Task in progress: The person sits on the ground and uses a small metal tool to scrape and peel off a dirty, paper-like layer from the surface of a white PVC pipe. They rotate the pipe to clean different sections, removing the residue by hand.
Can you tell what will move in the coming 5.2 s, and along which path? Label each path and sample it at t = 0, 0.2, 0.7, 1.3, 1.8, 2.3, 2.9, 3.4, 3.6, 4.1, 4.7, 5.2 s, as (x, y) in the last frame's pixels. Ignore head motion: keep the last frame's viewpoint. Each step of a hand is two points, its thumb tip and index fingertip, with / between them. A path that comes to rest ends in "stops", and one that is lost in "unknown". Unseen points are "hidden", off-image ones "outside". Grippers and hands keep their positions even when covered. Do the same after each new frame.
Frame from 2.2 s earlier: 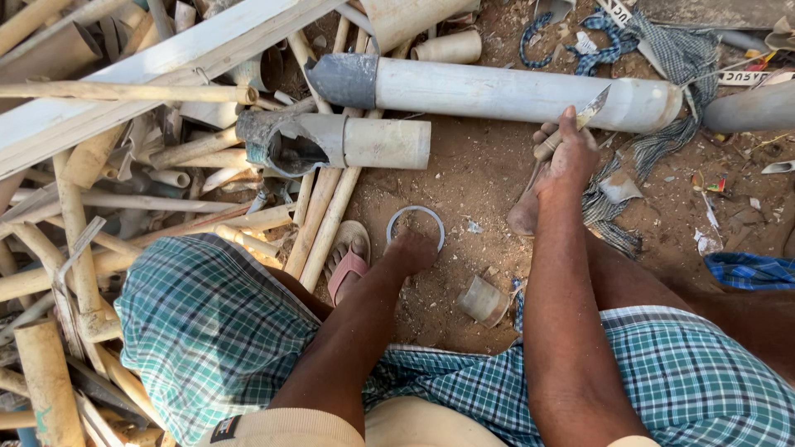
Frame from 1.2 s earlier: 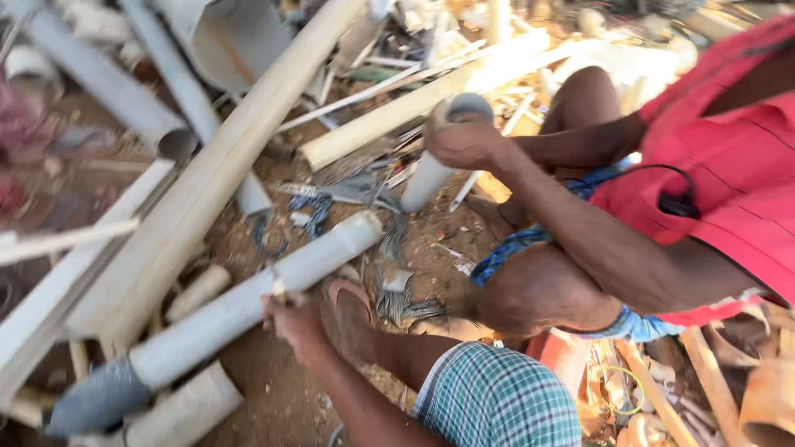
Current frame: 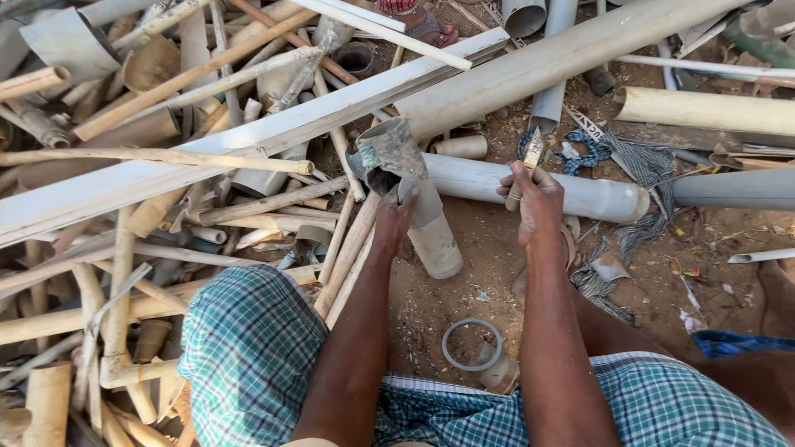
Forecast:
broken white PVC pipe with dirty wrapped end: (410, 199) (432, 190) (556, 158) (576, 193) (571, 216) (590, 221) (558, 222) (521, 225) (508, 241) (531, 244) (542, 238) (537, 240)
small knife with wooden handle: (527, 164) (526, 169) (598, 214) (574, 220) (557, 240) (476, 211) hidden hidden hidden hidden hidden hidden
left hand: (417, 187)/(414, 180) (450, 191)/(439, 180) (576, 184)/(570, 168) (586, 208)/(580, 198) (585, 196)/(581, 175) (613, 196)/(634, 186) (588, 183)/(615, 168) (562, 178)/(586, 173) (549, 187)/(566, 180) (547, 196)/(550, 186) (547, 208)/(565, 184) (535, 216)/(571, 183)
right hand: (517, 164)/(511, 173) (515, 165)/(509, 175) (595, 201)/(583, 206) (561, 224)/(550, 231) (562, 225)/(546, 231) (571, 224)/(543, 228) (442, 230)/(444, 234) (458, 233)/(463, 234) outside outside outside outside

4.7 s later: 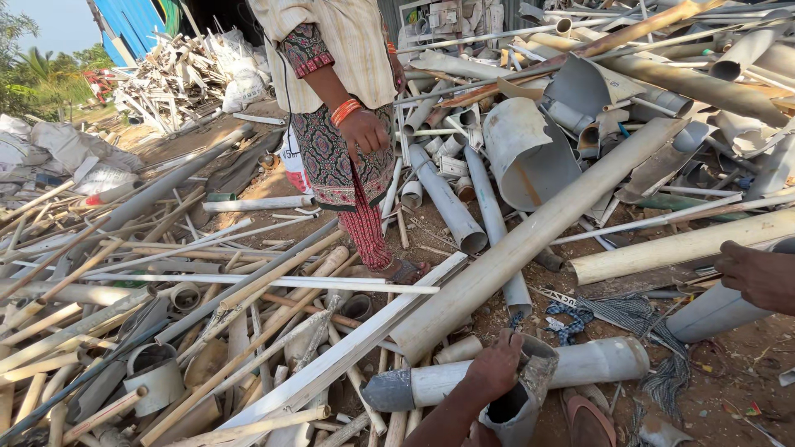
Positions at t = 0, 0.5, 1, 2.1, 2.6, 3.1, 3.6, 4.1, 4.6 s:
broken white PVC pipe with dirty wrapped end: (518, 400) (519, 403) (507, 388) (480, 374) (491, 380) (483, 375) (483, 375) (475, 368) (459, 371)
small knife with wooden handle: hidden hidden hidden (440, 407) (452, 411) (451, 406) (466, 401) (486, 372) (471, 371)
left hand: (512, 368)/(517, 342) (509, 379)/(525, 338) (496, 359)/(500, 334) (472, 331)/(474, 316) (480, 341)/(485, 313) (482, 331)/(476, 316) (490, 329)/(470, 319) (460, 317)/(454, 301) (428, 311)/(431, 308)
right hand: (770, 292)/(772, 281) (748, 281)/(712, 273) (510, 386)/(515, 377) (434, 417)/(450, 409) (446, 422)/(461, 417) (449, 421)/(456, 421) (461, 410)/(465, 416) (480, 379)/(480, 386) (463, 365)/(463, 372)

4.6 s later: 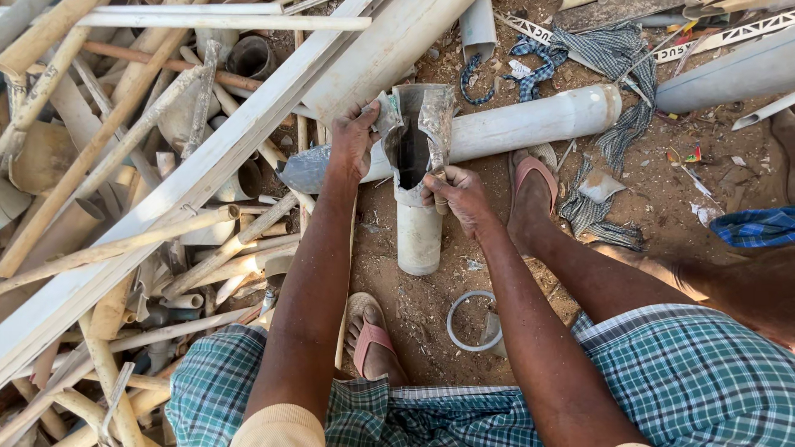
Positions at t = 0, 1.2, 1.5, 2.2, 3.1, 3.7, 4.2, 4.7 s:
small knife with wooden handle: (437, 184) (459, 174) (467, 135) (440, 133) (453, 159) (464, 148) (457, 128) (433, 139)
dirty green-speckled strip of wrapping: hidden hidden hidden (379, 138) (395, 130) (388, 141) (390, 138) (395, 147)
left hand: (375, 103)/(379, 98) (384, 125)/(364, 121) (380, 128)/(358, 134) (387, 134)/(376, 137) (407, 130)/(396, 129) (388, 150)/(388, 146) (392, 149)/(391, 141) (404, 149)/(402, 142)
right hand: (428, 178)/(427, 185) (448, 172)/(448, 181) (452, 143)/(451, 152) (423, 146)/(426, 148) (441, 159)/(455, 165) (449, 153)/(460, 167) (440, 144)/(453, 147) (424, 141)/(444, 137)

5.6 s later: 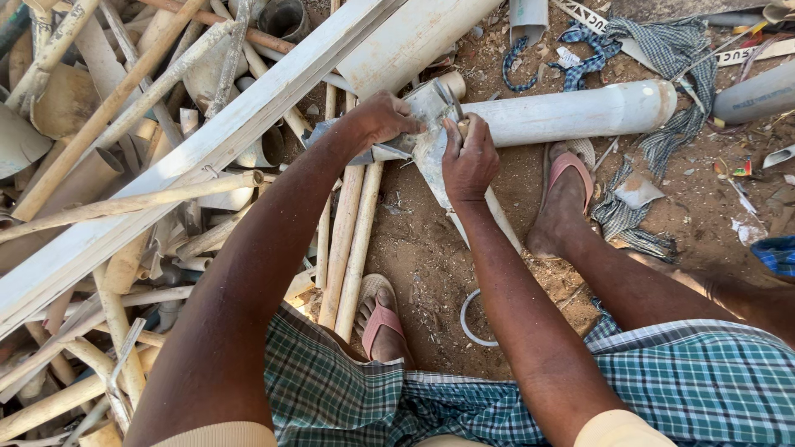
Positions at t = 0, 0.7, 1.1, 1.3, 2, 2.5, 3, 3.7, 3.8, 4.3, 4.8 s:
broken white PVC pipe with dirty wrapped end: (445, 171) (450, 178) (448, 179) (449, 180) (457, 198) (458, 153) (425, 151) (430, 170) (426, 169) (421, 173) (416, 177)
small knife with wooden handle: (457, 114) (485, 105) (488, 97) (487, 99) (491, 127) (538, 96) (488, 207) (431, 244) stops
dirty green-speckled strip of wrapping: (410, 130) (392, 145) (377, 161) (369, 166) (407, 180) (444, 151) (412, 154) (424, 173) (424, 174) (388, 175) (316, 176)
left hand: (425, 131)/(411, 119) (402, 153)/(389, 163) (370, 175)/(350, 183) (361, 182)/(343, 186) (423, 173)/(415, 160) (453, 153)/(441, 148) (423, 139)/(421, 140) (435, 166)/(430, 164) (433, 166)/(423, 167) (404, 165)/(387, 165) (332, 142)/(315, 147)
right hand: (451, 121)/(468, 116) (469, 108)/(485, 116) (474, 109)/(486, 110) (472, 107)/(483, 114) (484, 119)/(492, 134) (541, 103)/(524, 107) (488, 205)/(484, 214) (442, 123)/(462, 97) (433, 130)/(449, 111) (432, 129)/(455, 128) (431, 130)/(454, 135)

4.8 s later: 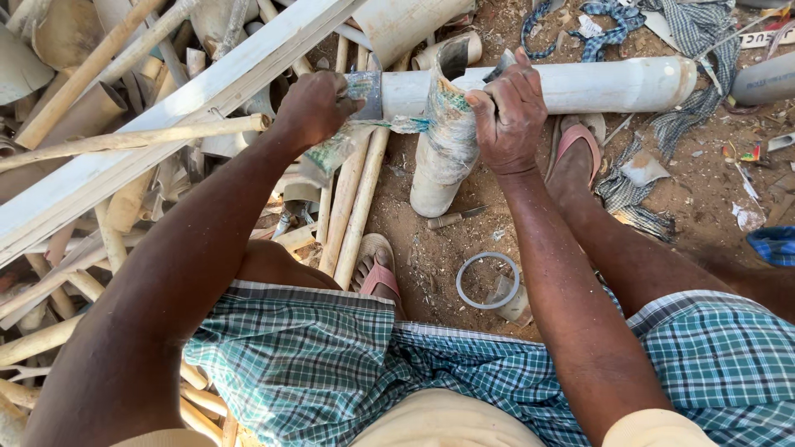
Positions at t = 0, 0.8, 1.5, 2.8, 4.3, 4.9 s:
broken white PVC pipe with dirty wrapped end: (447, 143) (455, 137) (460, 133) (478, 138) (482, 217) (498, 140)
dirty green-speckled strip of wrapping: (342, 139) (406, 171) (337, 60) hidden hidden hidden
left hand: (361, 105)/(343, 110) (447, 152)/(418, 142) (347, 50)/(334, 58) (485, 59)/(478, 40) (463, 149)/(468, 148) (468, 88)/(472, 74)
right hand: (469, 92)/(490, 101) (486, 90)/(503, 105) (521, 89)/(528, 114) (558, 90)/(537, 56) (573, 139)/(520, 131) (594, 62)/(533, 56)

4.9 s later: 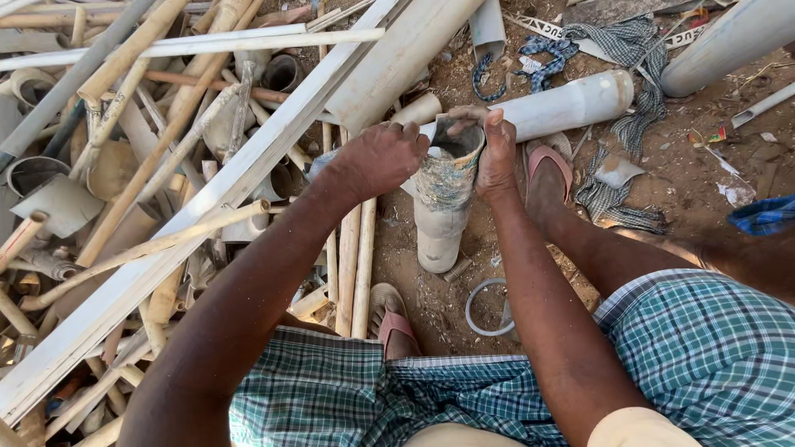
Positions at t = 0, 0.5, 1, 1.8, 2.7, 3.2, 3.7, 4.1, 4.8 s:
left hand: (407, 155)/(408, 142) (412, 169)/(408, 169) (417, 166)/(420, 150) (426, 162)/(423, 157) (427, 156)/(422, 144) (415, 151)/(414, 150) (413, 156)/(416, 160) (415, 149)/(415, 142) (415, 152)/(410, 156)
right hand: (504, 113)/(457, 116) (505, 117)/(458, 125) (535, 109)/(472, 115) (540, 97)/(474, 109) (517, 102)/(467, 112) (510, 103)/(461, 115) (494, 103)/(460, 122) (498, 100)/(463, 119) (486, 105)/(459, 122)

